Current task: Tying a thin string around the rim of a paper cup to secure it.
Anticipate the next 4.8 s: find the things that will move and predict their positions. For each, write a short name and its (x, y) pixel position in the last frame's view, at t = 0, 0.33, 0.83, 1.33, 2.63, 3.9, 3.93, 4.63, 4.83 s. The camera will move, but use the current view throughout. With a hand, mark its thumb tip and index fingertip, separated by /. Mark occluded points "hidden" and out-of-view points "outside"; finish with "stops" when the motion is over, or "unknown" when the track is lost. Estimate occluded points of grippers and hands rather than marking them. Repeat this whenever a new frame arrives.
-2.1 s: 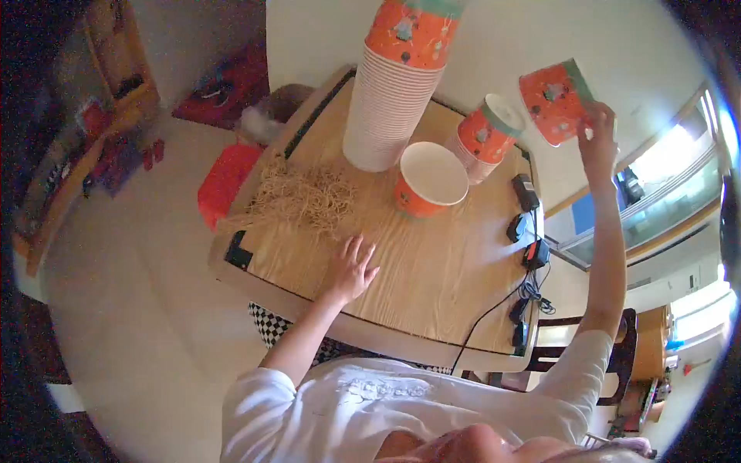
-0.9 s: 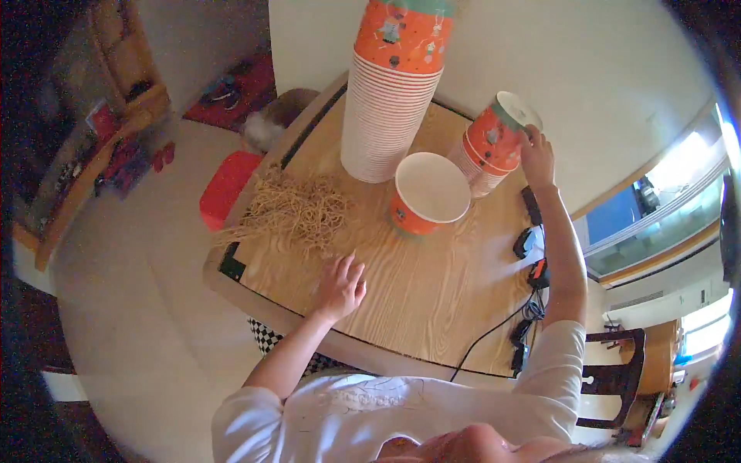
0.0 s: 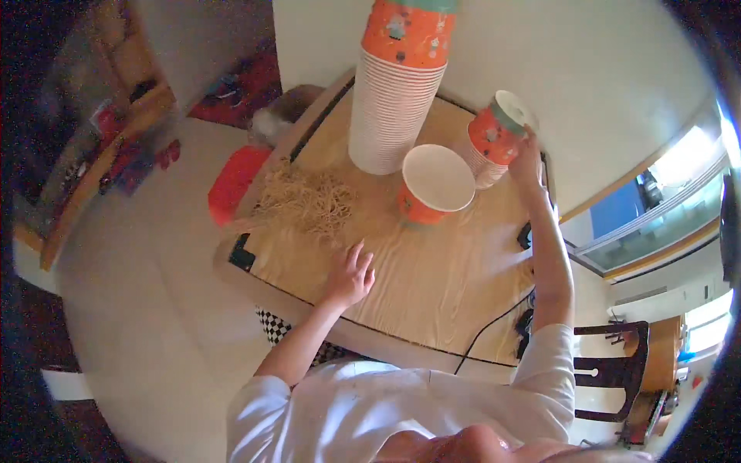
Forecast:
orange paper cup with green band: (435, 184) (429, 185) (430, 235) (418, 272) (406, 314) stops
thin tan string: hidden hidden hidden (309, 259) (337, 227) (401, 288) (403, 286) (398, 278) (395, 274)
left hand: (369, 273)/(366, 256) (369, 273)/(364, 257) (346, 255)/(346, 246) (301, 233)/(301, 233) (314, 224)/(301, 229) (386, 294)/(389, 290) (389, 294)/(392, 290) (388, 283)/(385, 280) (385, 280)/(384, 276)
right hand: (509, 152)/(506, 134) (436, 213)/(435, 193) (433, 271)/(433, 262) (405, 312)/(406, 307) (360, 239)/(362, 223) (413, 292)/(419, 277) (414, 291)/(419, 279) (408, 279)/(415, 270) (400, 285)/(404, 267)

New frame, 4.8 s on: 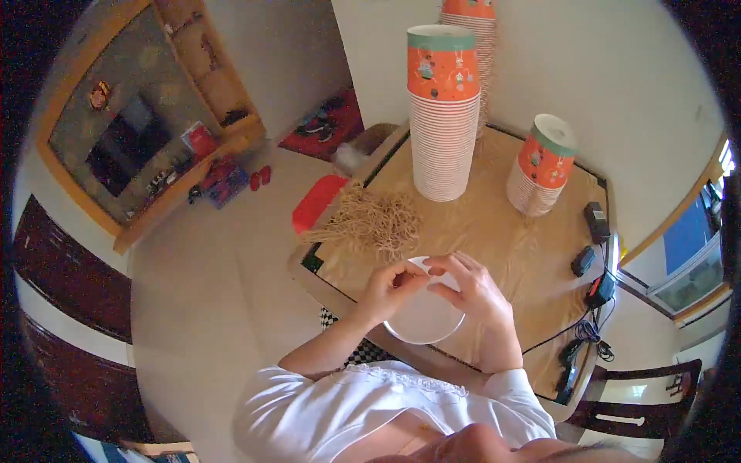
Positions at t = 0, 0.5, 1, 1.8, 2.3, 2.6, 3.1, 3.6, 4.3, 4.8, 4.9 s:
orange paper cup with green band: (424, 301) (424, 301) (424, 301) (426, 301) (416, 312) (412, 308) (407, 299) (404, 299) stops
right hand: (434, 284)/(437, 267) (443, 280)/(446, 276) (436, 282)/(436, 269) (446, 257)/(449, 243) (439, 275)/(443, 271) (435, 279)/(444, 278) (432, 275)/(435, 266) (437, 272)/(438, 267) (434, 269)/(435, 263) (441, 267)/(441, 266) (440, 269)/(440, 268)

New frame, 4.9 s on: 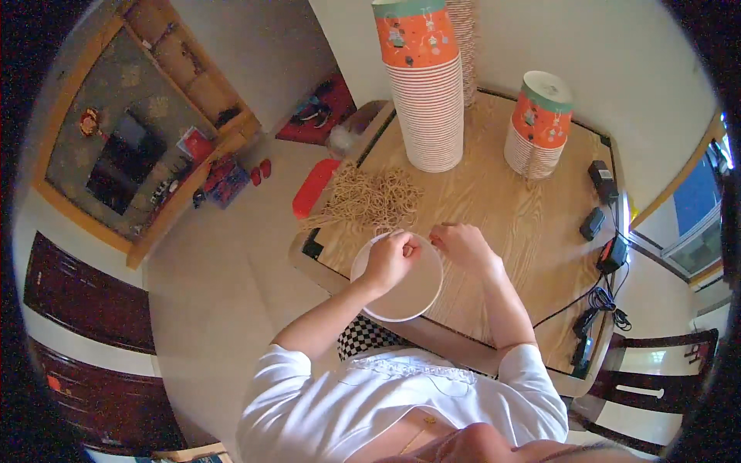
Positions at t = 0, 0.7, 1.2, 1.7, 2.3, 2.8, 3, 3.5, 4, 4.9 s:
thin tan string: (426, 242) (428, 240) (428, 239) (422, 236) (422, 235) (413, 233) (411, 233) (421, 243) (424, 241) (426, 237)
left hand: (415, 250)/(411, 250) (417, 251)/(413, 249) (417, 250)/(414, 247) (417, 246)/(414, 232) (415, 248)/(414, 228) (407, 237)/(402, 228) (404, 240)/(400, 232) (418, 250)/(415, 243) stops
right hand: (439, 242)/(440, 240) (437, 247)/(433, 238) (435, 245)/(429, 238) (433, 241)/(432, 237) (433, 243)/(427, 235) (418, 263)/(420, 240) (419, 250)/(421, 233) (430, 246)/(430, 241) (430, 244)/(430, 233) (438, 237)/(438, 232)

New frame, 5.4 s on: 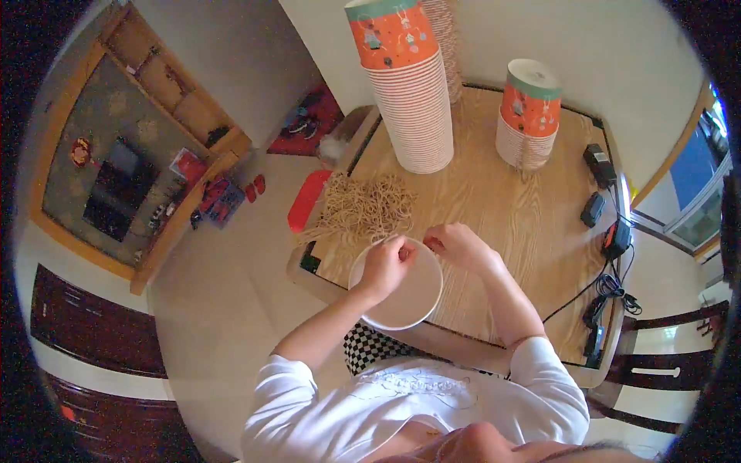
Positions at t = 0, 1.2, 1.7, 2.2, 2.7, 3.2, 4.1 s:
thin tan string: (421, 243) (418, 240) (417, 234) (406, 238) (416, 245) (420, 240) (423, 240)
left hand: (413, 253)/(409, 250) (415, 252)/(409, 249) (410, 250)/(405, 231) (404, 242)/(402, 232) (410, 251)/(411, 243) (415, 250)/(413, 245) (412, 256)/(406, 253)
right hand: (430, 247)/(430, 245) (427, 245)/(419, 241) (427, 238)/(424, 232) (413, 258)/(413, 236) (424, 253)/(424, 250) (432, 243)/(425, 238) (434, 235)/(433, 233)

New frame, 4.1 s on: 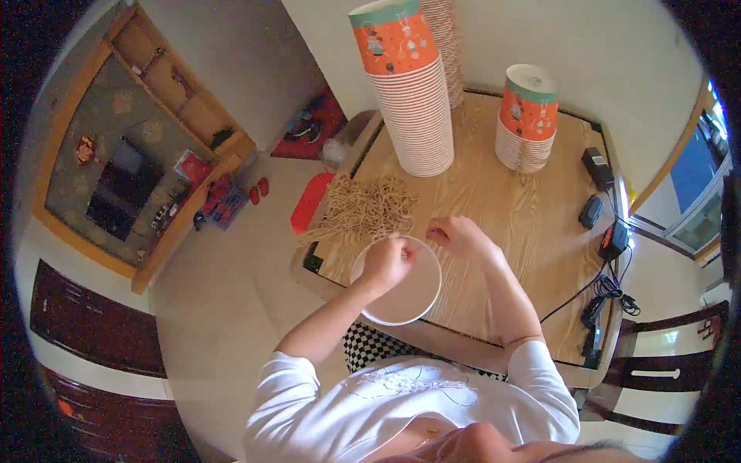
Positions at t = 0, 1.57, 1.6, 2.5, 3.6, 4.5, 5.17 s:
orange paper cup with green band: (397, 280) (444, 299) (442, 301) (439, 302) (445, 304) stops
left hand: (412, 255)/(407, 252) (419, 254)/(417, 252) (420, 253)/(420, 252) (425, 249)/(423, 250) (426, 245)/(424, 247) (422, 259)/(427, 253) (424, 250)/(427, 252)

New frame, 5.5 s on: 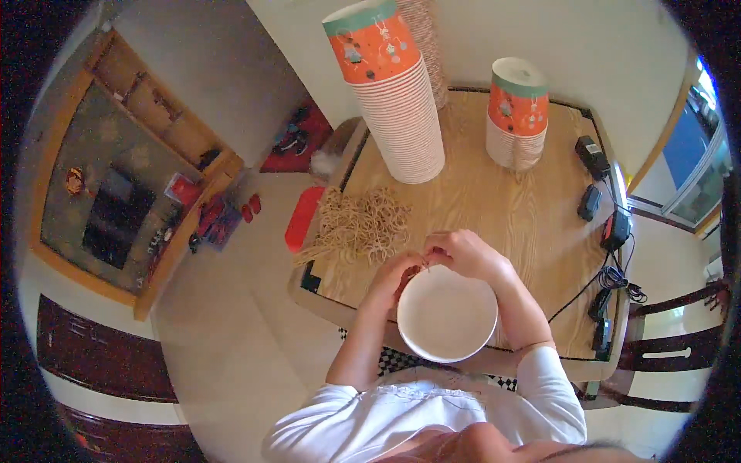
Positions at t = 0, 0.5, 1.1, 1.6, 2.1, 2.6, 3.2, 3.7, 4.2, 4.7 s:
left hand: (416, 257)/(422, 261) (416, 258)/(421, 260) (419, 259)/(423, 257) (412, 252)/(416, 249) (414, 254)/(416, 254) (406, 264)/(404, 258) (421, 274)/(421, 267) (408, 264)/(408, 257) (411, 269)/(409, 260) (406, 263)/(404, 261)
right hand: (431, 258)/(431, 253) (429, 263)/(426, 256) (426, 265)/(426, 255) (421, 260)/(426, 251) (418, 263)/(419, 251) (426, 268)/(423, 256) (428, 274)/(425, 262) (421, 270)/(420, 256) stops

